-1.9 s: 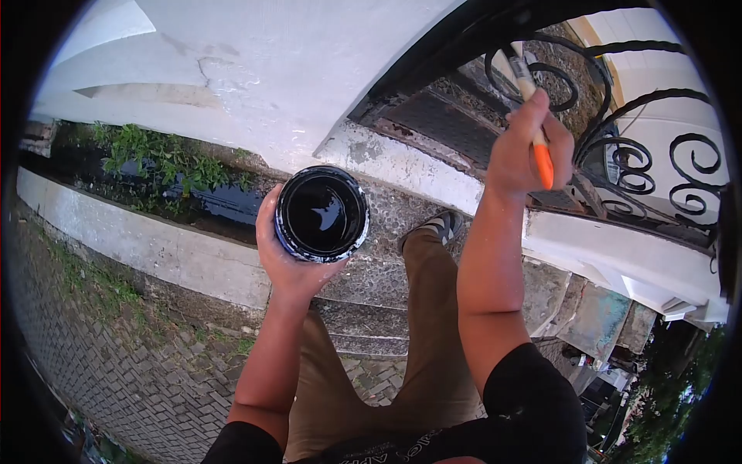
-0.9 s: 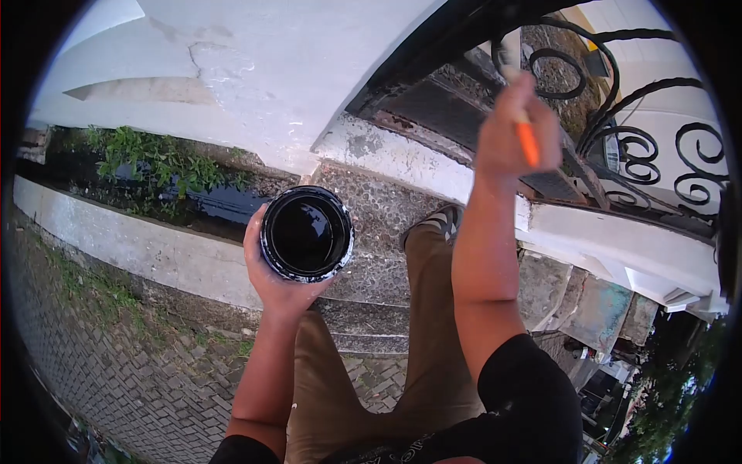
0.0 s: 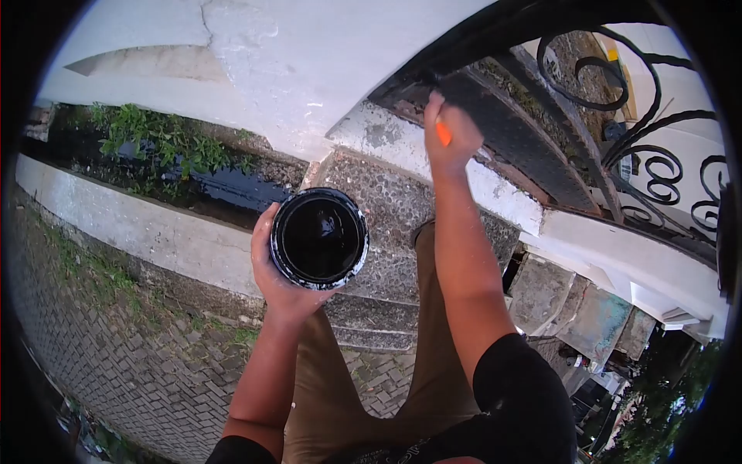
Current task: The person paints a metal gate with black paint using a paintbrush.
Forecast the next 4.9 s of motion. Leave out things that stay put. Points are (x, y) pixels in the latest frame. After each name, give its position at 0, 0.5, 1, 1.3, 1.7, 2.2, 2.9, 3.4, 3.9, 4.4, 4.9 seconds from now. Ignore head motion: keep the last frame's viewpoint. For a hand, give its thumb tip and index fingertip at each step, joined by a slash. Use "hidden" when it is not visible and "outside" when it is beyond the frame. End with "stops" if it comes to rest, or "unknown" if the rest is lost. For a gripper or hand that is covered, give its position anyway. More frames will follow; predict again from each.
open can of black paint: (319, 238) (323, 241) (328, 243) (326, 257) (306, 418) outside hidden hidden hidden hidden hidden
paintbrush with orange-tipped handle: (438, 107) (434, 127) (435, 118) (481, 106) (602, 354) (608, 388) (677, 344) hidden hidden hidden hidden
right hand: (435, 96)/(443, 112) (431, 112)/(436, 128) (428, 112)/(437, 125) (472, 98)/(479, 112) (601, 359)/(605, 360) (614, 396)/(614, 386) (681, 347)/(679, 337) unknown

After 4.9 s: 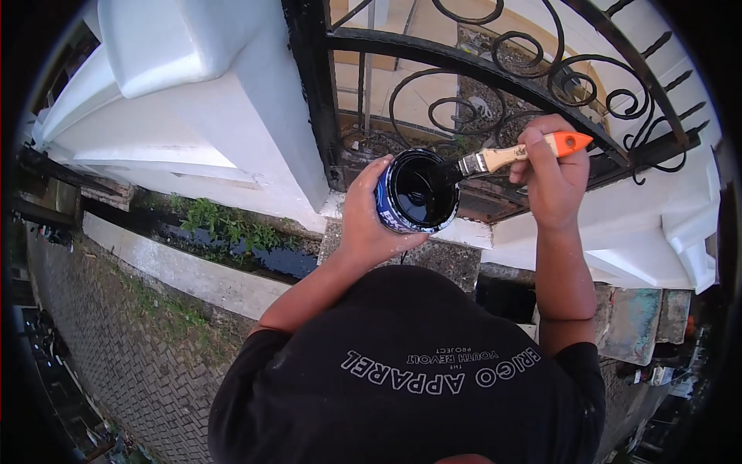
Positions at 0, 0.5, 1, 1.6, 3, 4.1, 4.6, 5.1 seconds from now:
open can of black paint: (417, 193) (425, 179) (331, 129) (287, 143) (272, 157) (310, 145) (359, 152) (356, 138)
paintbrush with orange-tipped handle: (506, 157) (533, 157) outside outside outside (352, 41) (406, 90) (458, 80)
left hand: (424, 231)/(386, 163) (443, 216)/(388, 153) (368, 169)/(297, 112) (306, 181)/(270, 122) (289, 197)/(256, 135) (330, 187)/(282, 121) (378, 192)/(326, 125) (378, 178)/(324, 117)
right hand: (527, 132)/(524, 136) (566, 142)/(559, 144) outside outside outside outside/(372, 9) (402, 71)/(407, 78) (479, 49)/(476, 59)

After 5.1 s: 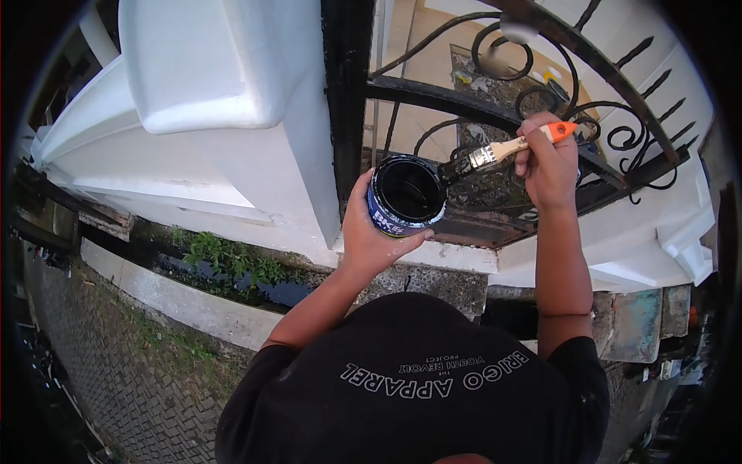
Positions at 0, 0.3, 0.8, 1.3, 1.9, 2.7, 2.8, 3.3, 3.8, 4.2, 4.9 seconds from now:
open can of black paint: (407, 195) (398, 184) (378, 83) (327, 144) (322, 181) (356, 186) (358, 186) (362, 188) (366, 188) (375, 191) (460, 206)
paintbrush with orange-tipped handle: (506, 148) (497, 136) (501, 10) (421, 11) (392, 5) (515, 28) (568, 69) (560, 50) (587, 71) (500, 44) (525, 182)
left hand: (428, 233)/(374, 172) (423, 222)/(364, 159) (415, 127)/(342, 60) (358, 188)/(304, 119) (348, 220)/(302, 152) (382, 227)/(335, 161) (382, 226)/(336, 161) (388, 226)/(340, 162) (392, 228)/(345, 162) (403, 228)/(354, 164) (475, 246)/(434, 176)
right hand: (525, 122)/(521, 129) (532, 116)/(522, 118) (527, 20)/(526, 17) (413, 24)/(413, 17) (388, 18)/(385, 10) (514, 35)/(520, 34) (561, 57)/(565, 60) (554, 50)/(556, 49) (588, 60)/(592, 63) (500, 54)/(506, 49) (523, 170)/(523, 173)

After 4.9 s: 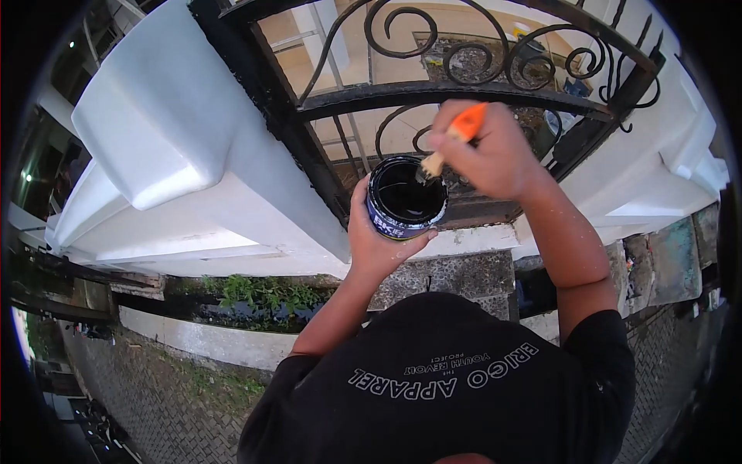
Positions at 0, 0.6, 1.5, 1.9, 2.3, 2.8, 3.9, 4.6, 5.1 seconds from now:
open can of black paint: (406, 197) (385, 186) (314, 202) (316, 204) (318, 204) (308, 214) (300, 220) (341, 217) (324, 205)
paintbrush with orange-tipped handle: (443, 153) (486, 119) (365, 22) (438, 12) (536, 29) (461, 12) (373, 9) (463, 4) (499, 26)
left hand: (434, 232)/(373, 176) (416, 220)/(352, 169) (346, 233)/(293, 184) (345, 235)/(294, 186) (349, 235)/(296, 187) (339, 242)/(285, 199) (332, 251)/(282, 203) (381, 241)/(315, 204) (361, 233)/(301, 192)
right hand: (433, 142)/(440, 145) (514, 90)/(508, 98) (376, 28)/(375, 24) (427, 16)/(428, 15) (525, 25)/(528, 23) (457, 16)/(461, 15) (385, 11)/(391, 8) (441, 13)/(445, 8) (503, 25)/(507, 26)

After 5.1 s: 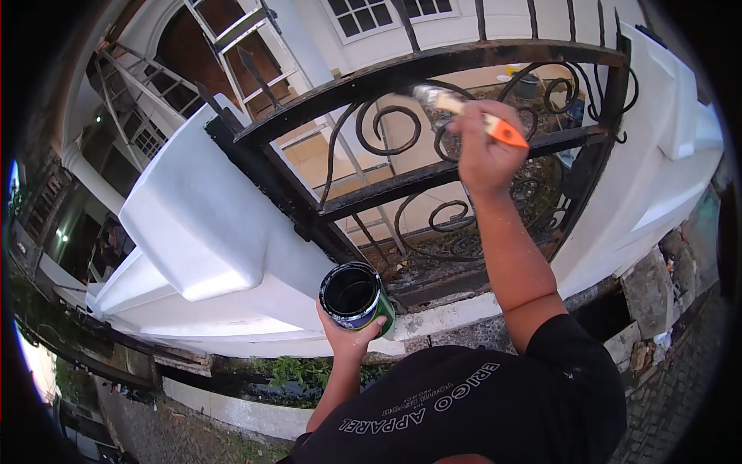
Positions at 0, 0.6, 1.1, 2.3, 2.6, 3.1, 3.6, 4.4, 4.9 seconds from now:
open can of black paint: (352, 297) (366, 286) (365, 289) (339, 310) (348, 307) (396, 296) (469, 268) (536, 265) (487, 273)
paintbrush with orange-tipped handle: (459, 110) (434, 113) (446, 121) (346, 145) (478, 106) (531, 87) (553, 150) (565, 236) (558, 233)
left hand: (386, 318)/(332, 287) (399, 307)/(347, 274) (397, 308)/(346, 276) (368, 333)/(319, 296) (381, 328)/(329, 296) (434, 313)/(374, 287) (504, 290)/(436, 259) (548, 291)/(510, 253) (504, 300)/(460, 259)
right hand: (462, 108)/(466, 107) (443, 105)/(456, 112) (431, 114)/(447, 125) (341, 148)/(353, 150) (467, 108)/(476, 107) (518, 89)/(521, 83) (570, 134)/(560, 136) (557, 231)/(560, 235) (572, 210)/(568, 214)

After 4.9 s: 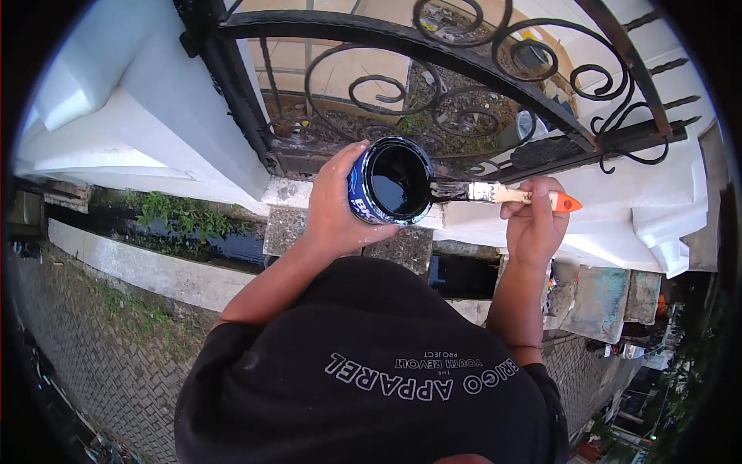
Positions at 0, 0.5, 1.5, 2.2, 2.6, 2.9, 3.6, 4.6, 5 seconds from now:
open can of black paint: (391, 182) (283, 164) (353, 127) (242, 129) (235, 139) (235, 150) (224, 151) (247, 151) (267, 146)
paintbrush with orange-tipped handle: (506, 195) (355, 213) (484, 126) outside outside (622, 47) outside (636, 68) (622, 53)
left hand: (395, 224)/(365, 146) (291, 205)/(259, 131) (375, 177)/(325, 96) (271, 172)/(224, 106) (263, 182)/(215, 116) (264, 192)/(213, 127) (253, 193)/(204, 131) (279, 195)/(226, 126) (302, 194)/(244, 121)
right hand: (539, 185)/(531, 185) (380, 249)/(356, 232) (514, 158)/(505, 139) outside outside (602, 34)/(613, 30) outside (616, 53)/(625, 46) (619, 61)/(626, 54)

